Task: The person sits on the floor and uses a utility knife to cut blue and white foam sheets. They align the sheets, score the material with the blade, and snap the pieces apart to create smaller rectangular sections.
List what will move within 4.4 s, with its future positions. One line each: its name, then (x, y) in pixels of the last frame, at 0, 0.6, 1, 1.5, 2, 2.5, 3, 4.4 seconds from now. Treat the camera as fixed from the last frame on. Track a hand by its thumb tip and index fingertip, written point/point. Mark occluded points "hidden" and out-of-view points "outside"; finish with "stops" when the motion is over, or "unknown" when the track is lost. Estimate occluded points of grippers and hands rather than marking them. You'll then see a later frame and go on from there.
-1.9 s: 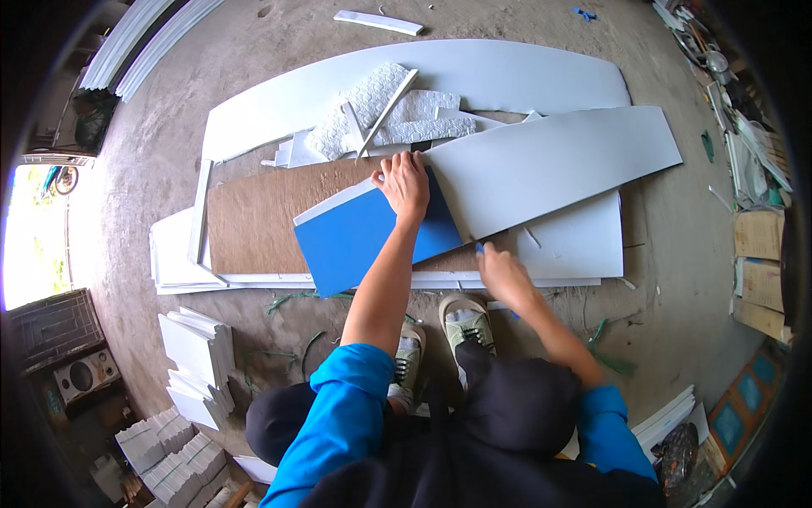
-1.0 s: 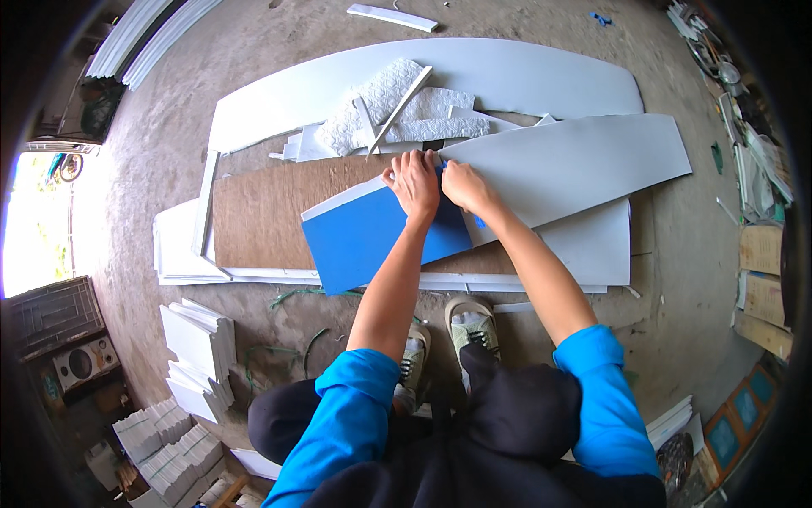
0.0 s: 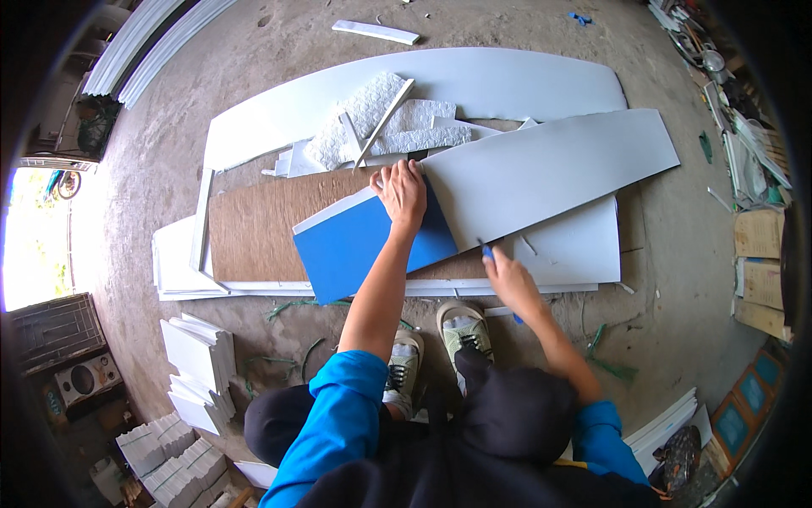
blue rectangular foam sheet: (360, 241) (360, 240) (361, 244) (286, 245) (281, 211) (278, 230) (278, 233) (300, 217)
blue utility knife: (488, 254) (485, 179) (486, 200) (469, 198) (485, 180) (467, 198) (462, 201) (506, 243)
long white foam sheet: (546, 169) (546, 169) (546, 169) (546, 169) (562, 152) (576, 155) (576, 154) (554, 144)
small white foam rectangle: hidden hidden hidden (387, 234) (402, 208) (351, 206) (349, 209) (396, 192)
left hand: (413, 163)/(408, 170) (416, 160)/(404, 166) (436, 205)/(407, 168) (375, 201)/(362, 165) (423, 182)/(409, 146) (430, 184)/(418, 149) (431, 187)/(421, 154) (398, 194)/(389, 137)
right hand: (487, 258)/(493, 260) (481, 183)/(488, 184) (477, 203)/(483, 191) (467, 204)/(467, 189) (487, 198)/(492, 193) (472, 218)/(479, 217) (465, 217)/(473, 221) (511, 260)/(511, 266)

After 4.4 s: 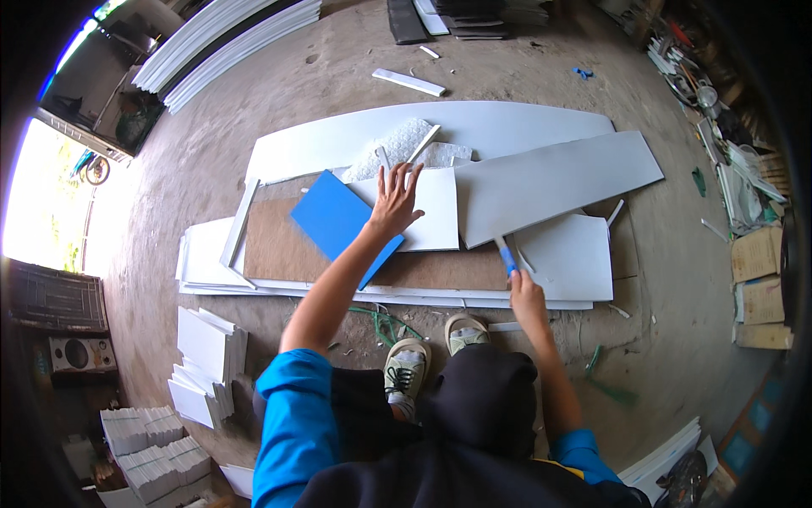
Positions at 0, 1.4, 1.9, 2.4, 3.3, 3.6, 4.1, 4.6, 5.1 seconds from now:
blue rectangular foam sheet: (340, 221) (384, 207) (401, 218) (386, 223) (372, 233) stops
blue utility knife: (509, 259) (467, 157) (473, 168) (455, 175) (446, 189) (448, 212) (461, 238) stops
small white foam rectangle: (421, 210) (368, 247) (393, 182) (375, 183) (364, 210) (352, 195) (354, 208) (361, 213) (361, 217)
left hand: (422, 214)/(420, 165) (327, 232)/(321, 215) (343, 237)/(339, 226) (334, 245)/(325, 233) (325, 259)/(310, 246) (320, 267)/(310, 254) (317, 267)/(302, 253) (318, 262)/(308, 253) (318, 265)/(315, 257)
right hand: (513, 272)/(513, 281) (457, 181)/(471, 169) (467, 191)/(478, 180) (446, 200)/(458, 189) (433, 210)/(446, 196) (447, 222)/(460, 219) (423, 210)/(428, 194) (430, 214)/(433, 193) (430, 216)/(431, 193)

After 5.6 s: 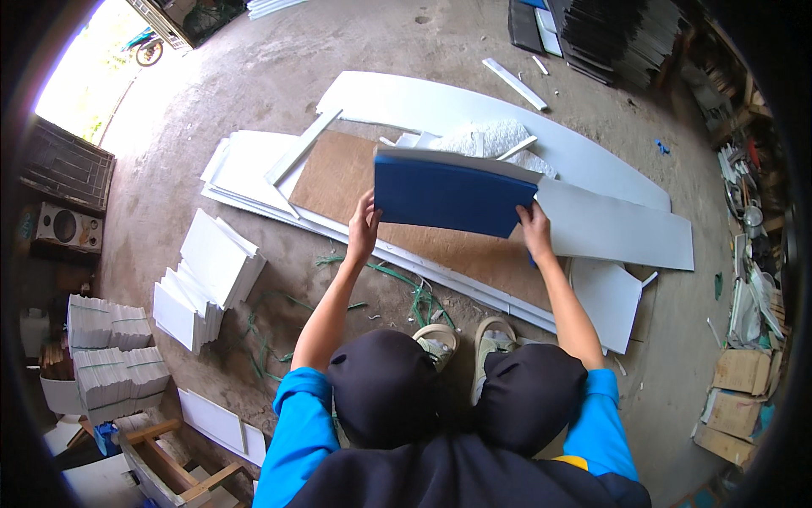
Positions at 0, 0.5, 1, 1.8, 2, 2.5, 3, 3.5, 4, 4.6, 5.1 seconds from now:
blue rectangular foam sheet: (450, 197) (485, 172) (474, 208) (485, 194) (486, 192) (483, 194) (485, 190) (485, 190) (503, 188) (461, 210) (461, 212)
small white foam rectangle: (457, 160) (549, 154) (491, 166) (491, 155) (493, 153) (495, 154) (491, 151) (492, 151) (480, 153) (498, 202) (498, 193)
left hand: (380, 209)/(371, 190) (425, 169)/(411, 137) (441, 186)/(438, 157) (447, 171)/(429, 137) (450, 177)/(426, 142) (444, 231)/(427, 200) (453, 192)/(425, 159) (450, 192)/(427, 162) (448, 226)/(448, 198) (432, 227)/(422, 213) (431, 239)/(425, 222)
right hand: (517, 206)/(523, 200) (528, 214)/(533, 203) (511, 199)/(529, 167) (519, 185)/(531, 169) (520, 183)/(533, 170) (523, 184)/(535, 166) (524, 184)/(536, 165) (522, 181)/(533, 167) (556, 173)/(554, 160) (489, 224)/(502, 207) (487, 229)/(503, 207)

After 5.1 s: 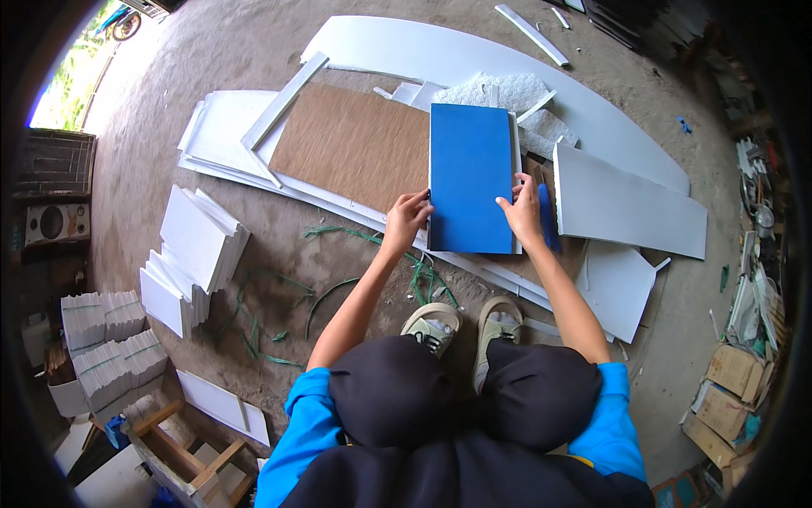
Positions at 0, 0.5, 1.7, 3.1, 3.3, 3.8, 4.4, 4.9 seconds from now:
blue rectangular foam sheet: (471, 178) (473, 179) (472, 178) (465, 207) (461, 212) stops
blue utility knife: (547, 216) (547, 216) (547, 216) (529, 204) (524, 197) (531, 211) (514, 192) (485, 145)
small white foam rectangle: (515, 159) (516, 164) (514, 165) (504, 196) (502, 202) (500, 202) (505, 217) (509, 230)
left hand: (435, 209)/(428, 188) (436, 261)/(432, 197) (446, 125)/(422, 100) (478, 139)/(467, 120) (474, 146)/(461, 128) (466, 146)/(452, 130) unknown
right hand: (499, 198)/(518, 174) (500, 200)/(519, 176) (498, 202)/(516, 175) (530, 217)/(531, 187) (530, 213)/(530, 188) (532, 192)/(522, 198) (513, 183)/(508, 174) (486, 155)/(497, 148)

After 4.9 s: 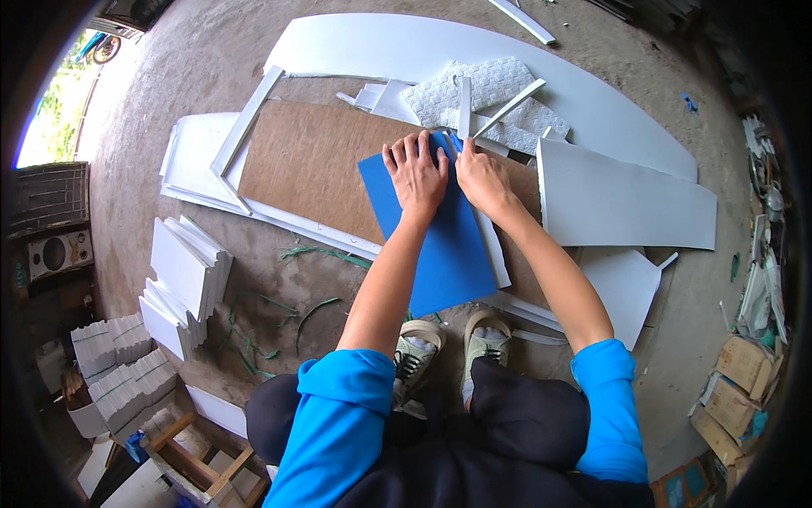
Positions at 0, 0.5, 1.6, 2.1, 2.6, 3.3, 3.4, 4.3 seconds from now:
blue utility knife: (458, 147) (456, 155) (447, 143) (492, 256) (468, 153) (463, 162) (469, 181) (453, 141)
small white foam rectangle: (490, 241) (490, 245) (490, 242) (471, 198) (487, 228) (490, 232) (489, 237) (487, 231)
right hand: (459, 159)/(472, 149) (457, 163)/(462, 167) (446, 150)/(459, 148) (495, 258)/(497, 255) (470, 158)/(480, 155) (441, 140)/(453, 150) (452, 167)/(458, 175) (453, 145)/(463, 144)

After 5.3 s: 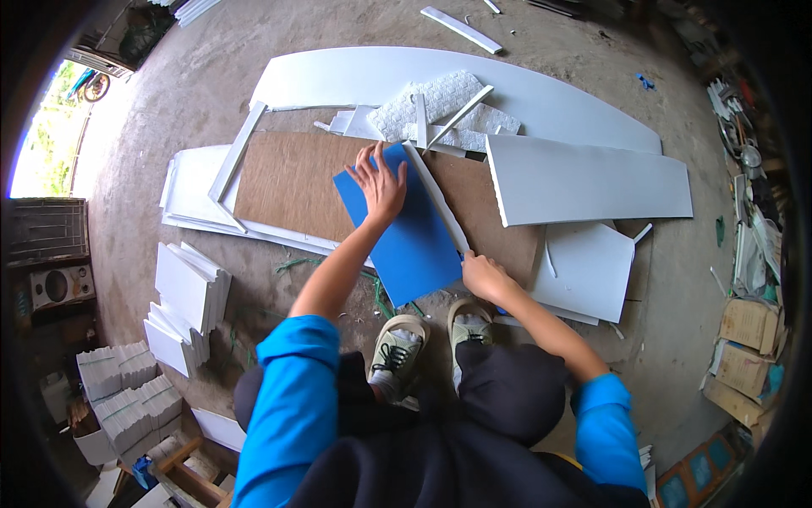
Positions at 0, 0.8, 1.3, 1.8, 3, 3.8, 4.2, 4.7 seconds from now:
blue rectangular foam sheet: (402, 229) (399, 185) (400, 187) (390, 176) (395, 181) (393, 178) (394, 181) hidden
blue utility knife: (482, 282) (475, 243) (478, 242) (467, 235) (469, 203) (418, 130) (472, 236) (474, 258)
small white foam rectangle: (439, 203) (440, 163) (439, 165) (436, 162) (439, 172) (451, 195) (437, 162) hidden
left hand: (404, 166)/(379, 142) (406, 266)/(367, 221) (411, 270)/(375, 232) (447, 216)/(439, 178) (443, 214)/(431, 180) (430, 209)/(419, 180) (435, 205)/(422, 175) unknown
right hand: (471, 267)/(473, 264) (463, 224)/(469, 227) (467, 229)/(475, 227) (464, 230)/(469, 228) (468, 209)/(476, 206) (413, 126)/(419, 123) (454, 209)/(457, 207) (468, 252)/(473, 248)

